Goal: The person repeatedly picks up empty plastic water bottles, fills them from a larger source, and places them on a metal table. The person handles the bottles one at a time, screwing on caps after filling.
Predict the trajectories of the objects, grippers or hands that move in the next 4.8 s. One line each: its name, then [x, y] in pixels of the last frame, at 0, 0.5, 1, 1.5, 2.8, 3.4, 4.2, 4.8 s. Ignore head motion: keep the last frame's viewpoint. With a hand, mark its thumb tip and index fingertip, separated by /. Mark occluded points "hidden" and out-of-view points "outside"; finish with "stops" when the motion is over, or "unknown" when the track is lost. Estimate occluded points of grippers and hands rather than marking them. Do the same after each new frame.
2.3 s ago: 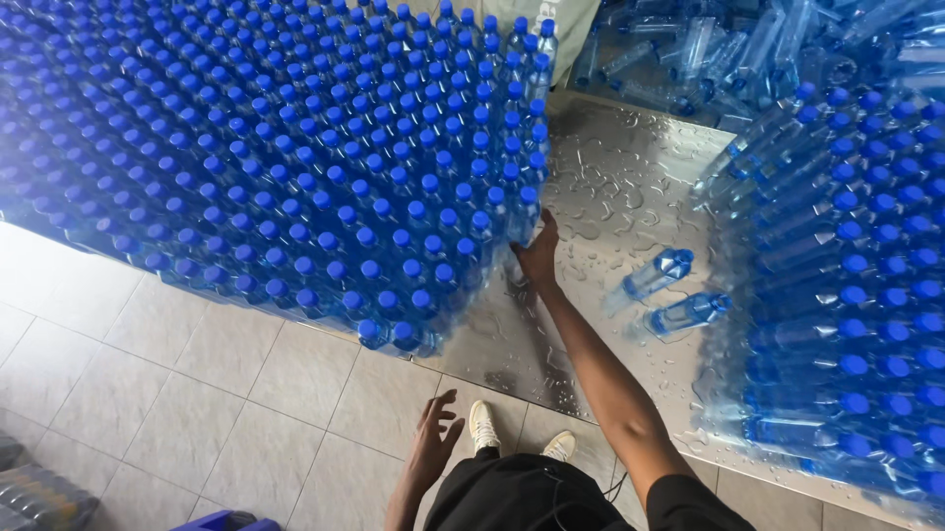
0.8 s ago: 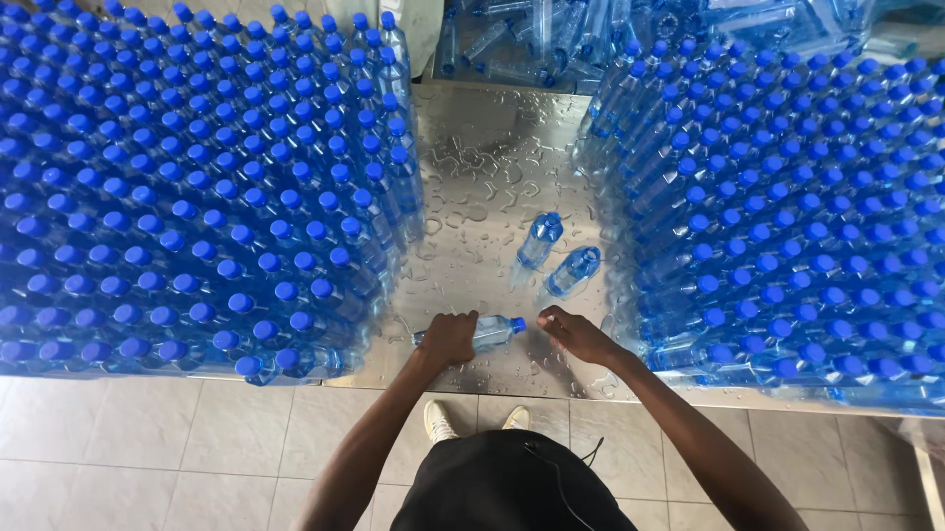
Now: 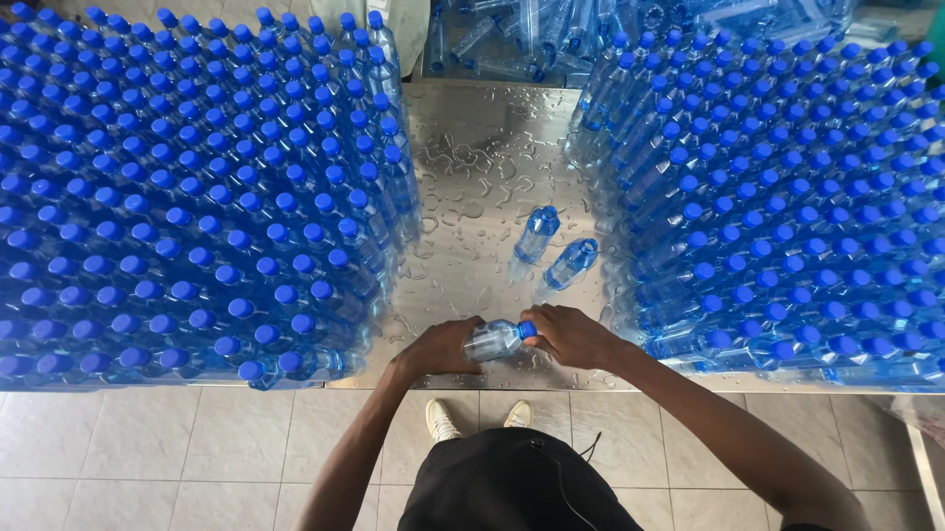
clear water bottle with blue cap: [490, 341] [505, 357] [536, 358] [636, 423] hidden hidden hidden hidden
upside-down blue plastic bottle: [570, 264] [570, 264] [570, 264] [570, 264] [570, 264] [518, 250] [467, 228] [467, 228]
upside-down blue plastic bottle: [534, 236] [534, 236] [534, 236] [534, 236] [534, 236] [503, 223] [456, 199] [456, 199]
clear water bottle with blue cap: [313, 363] [313, 363] [313, 363] [313, 363] [313, 363] [313, 363] [319, 366] [396, 352]
left hand: [485, 368]/[485, 328] [502, 389]/[505, 349] [536, 360]/[549, 345] [632, 439]/[652, 405] [465, 381]/[462, 366] [392, 425]/[390, 408] [351, 370]/[309, 384] [413, 354]/[388, 335]
right hand: [526, 337]/[523, 320] [537, 343]/[548, 345] [592, 355]/[600, 384] [685, 431]/[693, 446] [580, 320]/[614, 277] [497, 267]/[507, 239] [382, 352]/[379, 323] [415, 375]/[413, 334]

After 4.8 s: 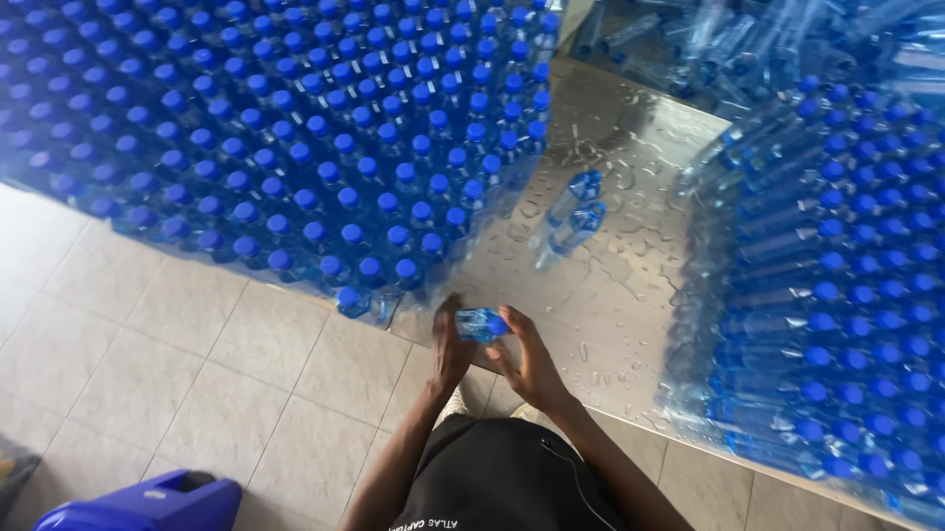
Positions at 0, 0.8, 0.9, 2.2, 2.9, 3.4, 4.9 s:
clear water bottle with blue cap: [477, 324] [564, 338] [569, 339] [616, 376] [626, 362] [676, 284] hidden
left hand: [479, 329]/[464, 303] [539, 346]/[548, 329] [546, 353]/[554, 324] [602, 398]/[608, 358] [602, 365]/[629, 347] [663, 323]/[646, 256] [443, 302]/[391, 290]
right hand: [491, 353]/[501, 313] [619, 350]/[620, 328] [618, 346]/[620, 326] [665, 359]/[673, 399] [677, 366]/[688, 400] [700, 258]/[704, 259] [461, 298]/[454, 287]

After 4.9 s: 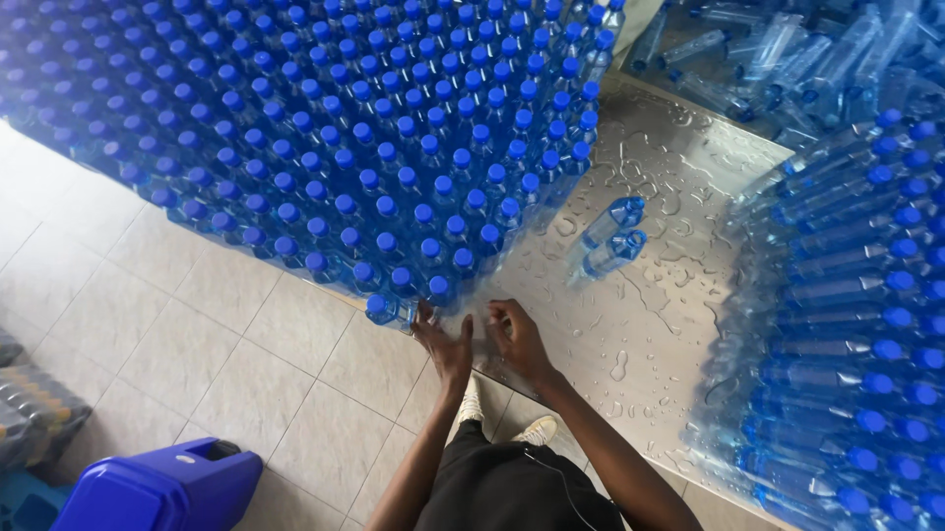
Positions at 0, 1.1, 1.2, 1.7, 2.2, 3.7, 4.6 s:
clear water bottle with blue cap: [446, 292] [582, 347] [584, 349] [591, 355] [604, 369] [631, 368] [817, 225]
left hand: [474, 315]/[423, 298] [573, 348]/[577, 339] [574, 350]/[577, 341] [582, 365]/[587, 337] [594, 386]/[610, 353] [624, 378]/[647, 363] [532, 385]/[517, 343]
right hand: [492, 316]/[486, 304] [653, 364]/[649, 348] [653, 367]/[649, 353] [642, 365]/[648, 345] [658, 390]/[668, 362] [693, 380]/[697, 412] [809, 224]/[831, 211]

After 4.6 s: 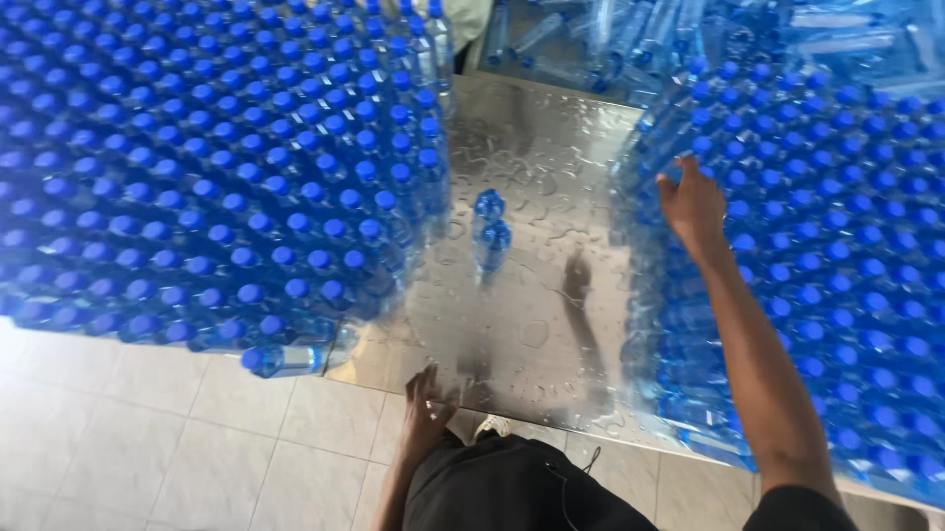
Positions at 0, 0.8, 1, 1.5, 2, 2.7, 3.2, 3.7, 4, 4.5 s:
clear water bottle with blue cap: hidden [371, 318] [434, 336] [476, 339] [482, 347] [488, 373] [475, 414] [529, 364] [585, 320] [684, 226]
left hand: [455, 400]/[432, 363] [401, 335]/[364, 320] [444, 355]/[422, 318] [475, 359]/[465, 337] [487, 381]/[483, 327] [484, 407]/[497, 357] [468, 447]/[498, 431] [531, 371]/[555, 351] [588, 359]/[577, 289] [451, 399]/[432, 357]
right hand: [657, 183]/[672, 167] [362, 334]/[383, 300] [430, 349]/[452, 313] [522, 331]/[513, 315] [510, 340]/[506, 314] [514, 374]/[532, 377] [529, 431]/[549, 414] [586, 367]/[595, 388] [602, 313]/[609, 303] [682, 242]/[708, 224]

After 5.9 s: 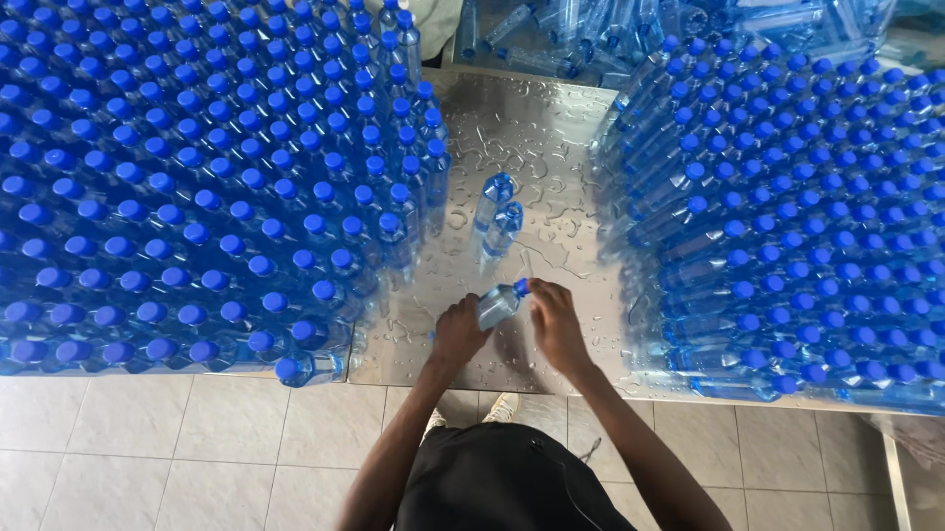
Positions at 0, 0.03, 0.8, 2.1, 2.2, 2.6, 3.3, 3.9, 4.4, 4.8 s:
clear water bottle with blue cap: [492, 308] [487, 313] [484, 325] [461, 309] [459, 308] [459, 312] [486, 324] [532, 344] [551, 335] [578, 337]
left hand: [490, 330]/[476, 307] [488, 331]/[475, 309] [478, 333]/[475, 327] [464, 324]/[451, 306] [463, 326]/[450, 308] [458, 329]/[446, 312] [489, 347]/[487, 311] [526, 377]/[522, 341] [551, 333]/[560, 325] [580, 349]/[581, 323]
right hand: [532, 305]/[522, 284] [539, 304]/[528, 286] [539, 311]/[535, 302] [532, 311]/[525, 295] [530, 311]/[521, 298] [520, 305]/[509, 294] [528, 318]/[552, 331] [575, 333]/[581, 334] [585, 355]/[607, 368] [626, 329]/[634, 336]

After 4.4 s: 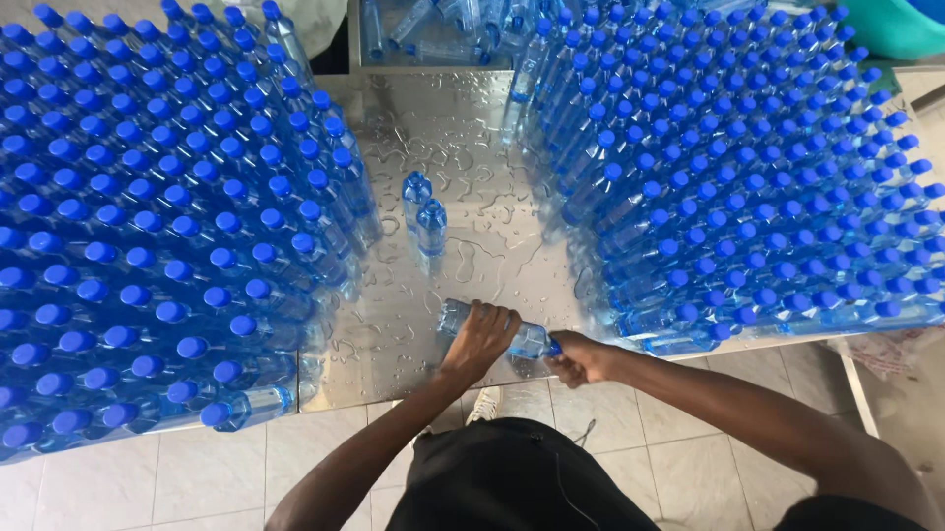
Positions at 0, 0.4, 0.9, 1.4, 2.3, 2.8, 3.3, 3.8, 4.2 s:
clear water bottle with blue cap: [499, 329] [526, 326] [557, 266] hidden hidden hidden hidden hidden hidden
clear water bottle with blue cap: hidden hidden hidden hidden [325, 265] [384, 318] [437, 320] [446, 321] [461, 361]
left hand: [497, 327]/[504, 317] [530, 338]/[527, 311] [573, 299]/[535, 245] [477, 351]/[445, 311] [380, 396]/[351, 371] [398, 360]/[348, 322] [451, 334]/[441, 300] [453, 336]/[451, 309] [466, 383]/[467, 343]
right hand: [538, 341]/[560, 351] [569, 311]/[579, 315] [568, 250]/[574, 240] [544, 244]/[546, 221] [322, 286]/[340, 245] [389, 343]/[399, 302] [450, 306]/[474, 309] [490, 314]/[502, 306] [494, 355]/[505, 329]

